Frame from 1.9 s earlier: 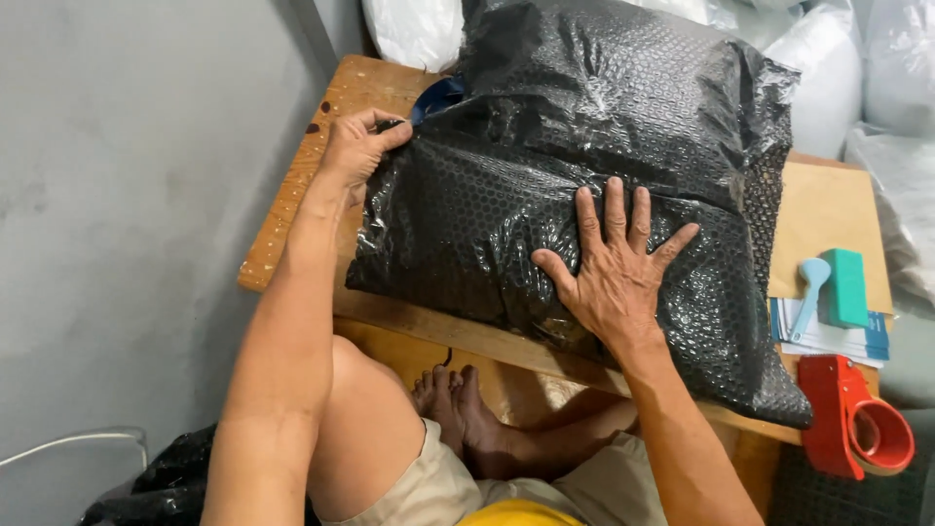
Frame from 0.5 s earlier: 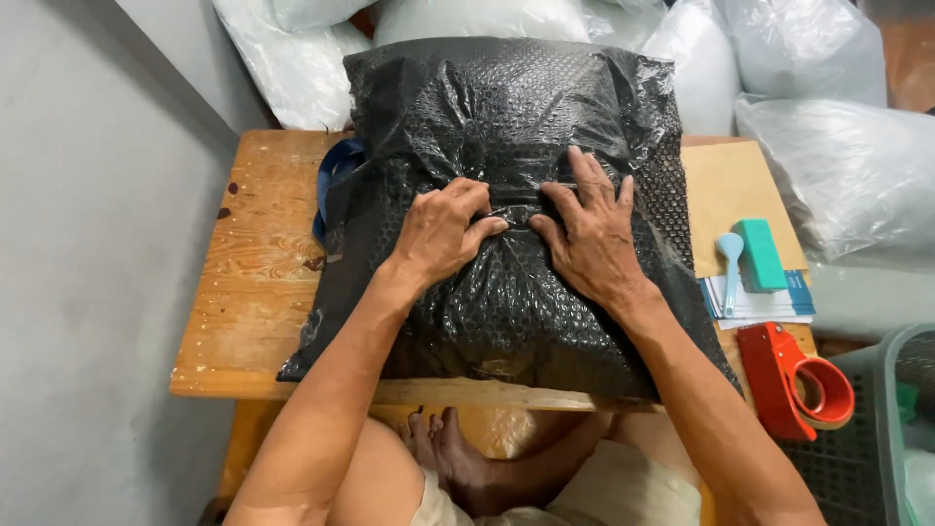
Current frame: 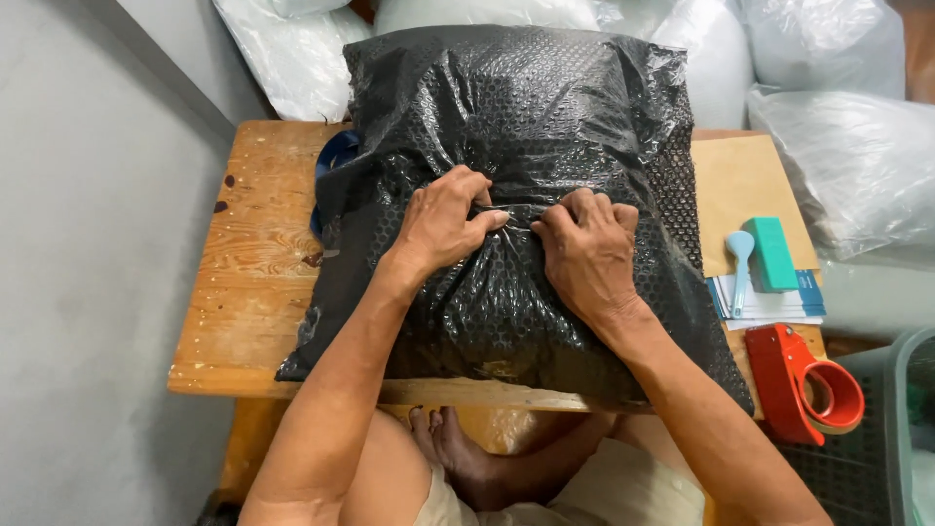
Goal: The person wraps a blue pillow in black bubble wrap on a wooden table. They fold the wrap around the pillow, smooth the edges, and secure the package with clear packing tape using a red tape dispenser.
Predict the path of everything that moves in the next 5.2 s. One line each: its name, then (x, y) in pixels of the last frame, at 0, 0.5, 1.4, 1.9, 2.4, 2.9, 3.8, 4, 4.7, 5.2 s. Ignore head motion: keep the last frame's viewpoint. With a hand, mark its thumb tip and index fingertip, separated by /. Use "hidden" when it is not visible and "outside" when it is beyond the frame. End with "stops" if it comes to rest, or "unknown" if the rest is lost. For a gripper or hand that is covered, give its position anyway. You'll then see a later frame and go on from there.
left hand: (501, 221)/(482, 212) (502, 224)/(486, 211) (538, 241)/(531, 233) (549, 244)/(534, 217) (553, 245)/(547, 208) (550, 241)/(549, 201) (534, 226)/(530, 187) (532, 220)/(528, 192) stops
right hand: (531, 220)/(551, 225) (533, 221)/(550, 224) (536, 221)/(552, 215) (670, 233)/(655, 216) (691, 235)/(688, 237) (582, 219)/(585, 174) (543, 213)/(549, 177) (541, 213)/(547, 177) (542, 215)/(556, 173) (713, 221)/(725, 201)

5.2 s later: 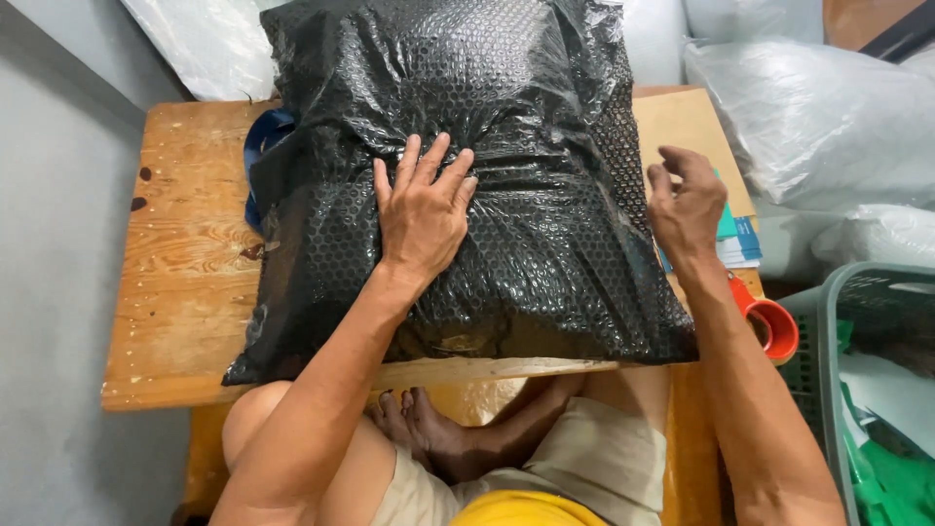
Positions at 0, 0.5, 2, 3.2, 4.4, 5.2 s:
black bubble-wrapped pillow: (453, 172) (443, 171) (406, 192) stops
red tape dispenser: (765, 323) (727, 317) (469, 201) (472, 204) (468, 209) (473, 202)
strip of clear tape: hidden hidden hidden (459, 129) (434, 134) (422, 137)
left hand: (472, 178)/(468, 155) (469, 181)/(468, 151) (377, 86)/(417, 92) (444, 111)/(413, 68) (407, 90)/(368, 46) (390, 98)/(356, 55)
right hand: (651, 167)/(661, 146) (720, 316)/(766, 322) (486, 226)/(496, 233) (463, 242)/(500, 245) (464, 248)/(494, 229) (468, 244)/(495, 221)

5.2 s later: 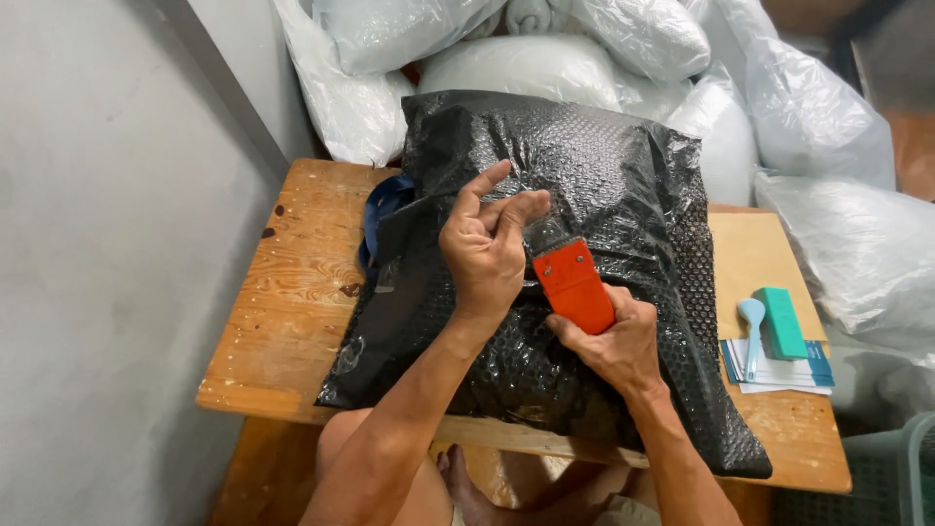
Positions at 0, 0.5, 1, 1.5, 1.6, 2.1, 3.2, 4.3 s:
red tape dispenser: (574, 286) (569, 281) (589, 283) (570, 260) (572, 245) (730, 318) (828, 454) (828, 454)
strip of clear tape: (546, 228) (543, 221) (575, 231) hidden hidden hidden hidden (563, 246)
left hand: (529, 196)/(508, 162) (531, 192)/(509, 160) (604, 272)/(594, 240) (677, 382)/(694, 374) (599, 285)/(585, 261) (530, 259)/(512, 246) (530, 248)/(494, 203) (487, 235)/(537, 225)
right hand: (552, 323)/(578, 307) (551, 314)/(577, 303) (557, 297)/(578, 308) (550, 276)/(578, 295) (552, 279)/(578, 302) (693, 323)/(699, 346) (583, 295)/(593, 275) (567, 247)/(568, 240)

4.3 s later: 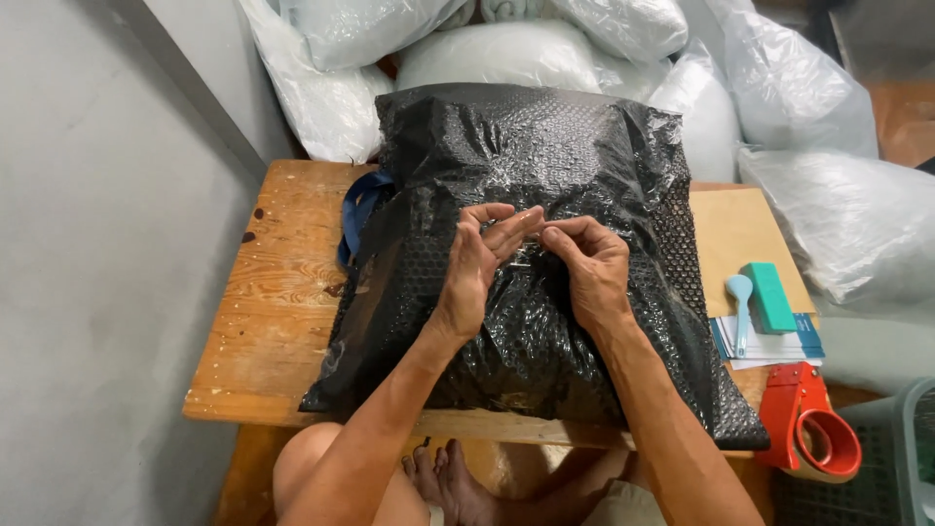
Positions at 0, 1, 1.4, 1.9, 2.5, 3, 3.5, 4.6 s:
strip of clear tape: (538, 229) (563, 222) (581, 212) (608, 229) (589, 238) (577, 245) (583, 256) (544, 249)
left hand: (455, 222)/(509, 210) (535, 243)/(537, 217) (537, 267)/(522, 241) (533, 253)/(523, 251) (534, 251)/(524, 248) (536, 256)/(523, 247) (533, 257)/(529, 252) (526, 245)/(526, 247)
right hand: (544, 230)/(545, 223) (590, 222)/(587, 221) (581, 220)/(594, 207) (595, 247)/(645, 204) (600, 249)/(625, 221) (598, 249)/(640, 219) (608, 251)/(652, 223) (561, 253)/(569, 243)

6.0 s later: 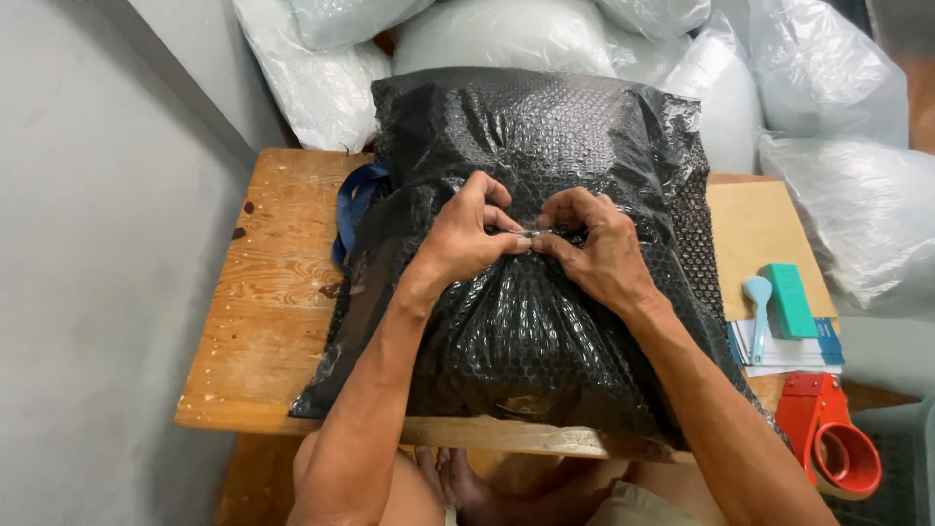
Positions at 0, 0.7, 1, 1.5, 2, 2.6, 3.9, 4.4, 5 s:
black bubble-wrapped pillow: (533, 245) (528, 249) (530, 249) (530, 251) (521, 246) (533, 251) (523, 256) (528, 248) (509, 249)
strip of clear tape: (532, 231) (524, 236) (517, 236) (513, 237) (516, 232) (510, 241) (521, 228) stops
left hand: (522, 250)/(505, 205) (509, 249)/(482, 211) (502, 237)/(479, 212) (492, 236)/(486, 210) (490, 238)/(486, 220) (488, 244)/(479, 223) (382, 238)/(376, 242) (359, 225)/(352, 240) (346, 260)/(326, 230)
right hand: (530, 249)/(544, 212) (531, 243)/(564, 199) (516, 229)/(565, 192) (503, 213)/(565, 185) (539, 212)/(569, 197) (497, 242)/(560, 196) (484, 327)/(513, 248) stops

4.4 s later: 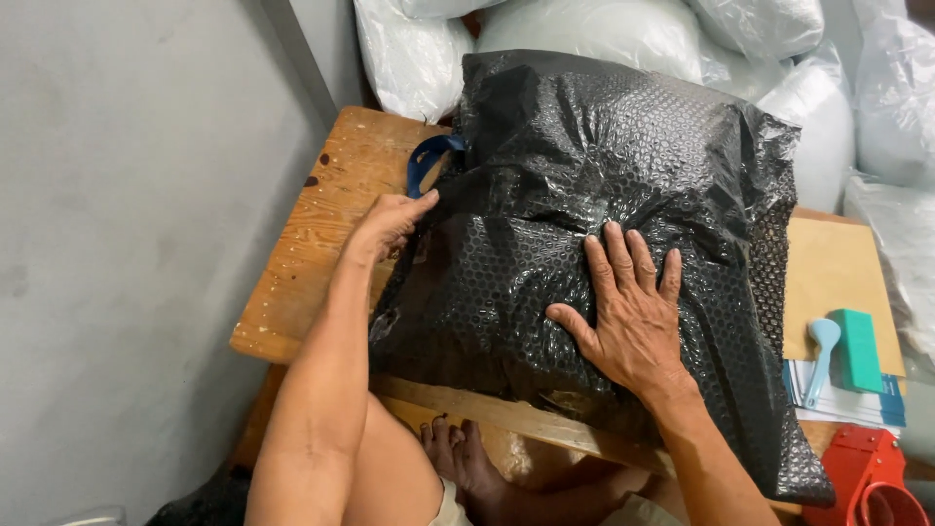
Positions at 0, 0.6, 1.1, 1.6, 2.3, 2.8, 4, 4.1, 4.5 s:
black bubble-wrapped pillow: (599, 245) (585, 241) (602, 246) (598, 236) (590, 252) (589, 254) (605, 250) (626, 242) (608, 243)
left hand: (433, 194)/(419, 209) (424, 222)/(407, 191) (425, 225)/(406, 212) (411, 219)/(396, 208) (629, 237)/(620, 169) (658, 292)/(663, 240) stops
right hand: (549, 311)/(592, 238) (553, 310)/(596, 240) (562, 308)/(612, 240) (628, 303)/(687, 249) (785, 277)/(784, 279) (723, 224)/(713, 244) (755, 260)/(775, 256) (759, 218)/(783, 201) (664, 209)/(690, 182)

